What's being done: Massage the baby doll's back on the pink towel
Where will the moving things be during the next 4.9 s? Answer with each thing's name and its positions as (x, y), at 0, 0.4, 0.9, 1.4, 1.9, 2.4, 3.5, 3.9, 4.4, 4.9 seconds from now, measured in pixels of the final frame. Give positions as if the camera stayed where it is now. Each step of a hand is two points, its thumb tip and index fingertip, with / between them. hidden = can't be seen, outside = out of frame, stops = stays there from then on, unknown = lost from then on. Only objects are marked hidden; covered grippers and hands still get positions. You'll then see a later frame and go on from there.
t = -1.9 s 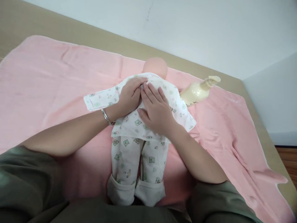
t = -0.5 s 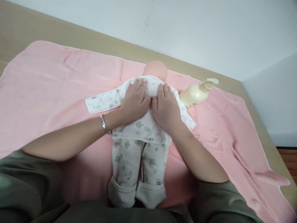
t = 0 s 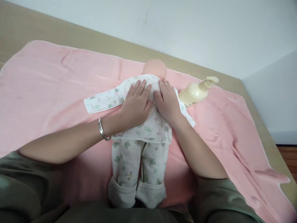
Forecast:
left hand: (150, 98)/(151, 84) (144, 87)/(146, 80) (145, 92)/(147, 80) (149, 99)/(153, 85) (146, 88)/(146, 80) (148, 99)/(150, 84) (146, 87)/(144, 77) (150, 101)/(153, 86) (147, 90)/(148, 80) (150, 101)/(152, 87)
right hand: (156, 90)/(158, 79) (145, 103)/(145, 86) (147, 102)/(150, 86) (156, 91)/(159, 80) (152, 96)/(151, 82) (155, 93)/(157, 81) (146, 104)/(147, 88) (156, 92)/(157, 81) (152, 97)/(148, 83) (154, 96)/(151, 81)

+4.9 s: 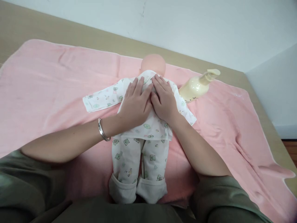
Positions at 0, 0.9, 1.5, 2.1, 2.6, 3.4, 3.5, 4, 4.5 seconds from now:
left hand: (149, 98)/(151, 83) (150, 97)/(150, 82) (146, 88)/(146, 78) (142, 85)/(144, 76) (141, 85)/(144, 77) (141, 84)/(145, 77) (142, 85)/(145, 77) (141, 85)/(144, 77) (151, 75)/(157, 73)
right hand: (153, 92)/(150, 77) (152, 94)/(147, 77) (152, 91)/(151, 77) (142, 104)/(143, 86) (152, 93)/(148, 74) (151, 91)/(146, 75) (152, 91)/(147, 76) (147, 96)/(144, 80) (246, 49)/(280, 3)

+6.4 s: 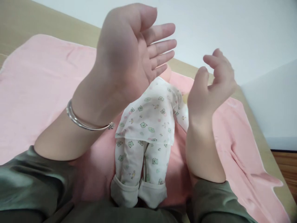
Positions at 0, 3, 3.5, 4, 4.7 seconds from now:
left hand: (151, 19)/(171, 26) (168, 53)/(207, 59) (176, 91)/(186, 106) (157, 79)/(159, 68) (146, 85)/(153, 83)
right hand: (203, 73)/(198, 55) (120, 120)/(125, 76) (153, 88)/(151, 64) (154, 88)/(149, 77) (148, 99)/(149, 84)

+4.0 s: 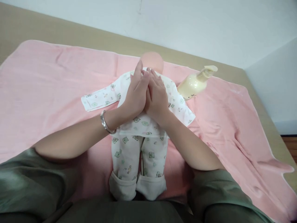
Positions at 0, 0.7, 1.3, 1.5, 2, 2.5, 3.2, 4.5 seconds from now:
left hand: (145, 70)/(147, 58) (137, 78)/(144, 76) (137, 80)/(144, 78) (138, 76)/(142, 76) (137, 78)/(143, 77) (136, 76)/(143, 76) (146, 86)/(147, 76) (146, 84)/(145, 78)
right hand: (144, 81)/(138, 70) (140, 93)/(139, 78) (143, 91)/(151, 77) (134, 101)/(136, 82) (144, 90)/(146, 76) (147, 85)/(146, 73) (151, 86)/(151, 76) (150, 84)/(148, 73)

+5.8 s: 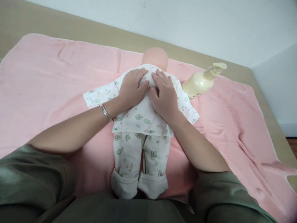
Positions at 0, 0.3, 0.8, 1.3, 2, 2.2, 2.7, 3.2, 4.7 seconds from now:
left hand: (146, 79)/(150, 73) (146, 79)/(150, 73) (146, 79)/(150, 73) (147, 81)/(150, 72) (153, 89)/(153, 75) (148, 84)/(153, 73) (149, 80)/(153, 74) (148, 80)/(151, 71) (153, 84)/(153, 73)
right hand: (152, 87)/(149, 73) (152, 87)/(148, 73) (152, 87)/(149, 73) (151, 86)/(149, 74) (156, 79)/(154, 69) (156, 81)/(155, 70) (151, 81)/(151, 69) (150, 87)/(151, 74) (153, 79)/(157, 69)

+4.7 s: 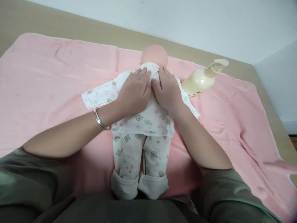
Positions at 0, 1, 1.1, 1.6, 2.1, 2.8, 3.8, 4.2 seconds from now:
left hand: (152, 83)/(153, 72) (148, 76)/(148, 69) (148, 77)/(146, 70) (147, 77)/(149, 70) stops
right hand: (153, 77)/(157, 67) (151, 82)/(150, 69) stops

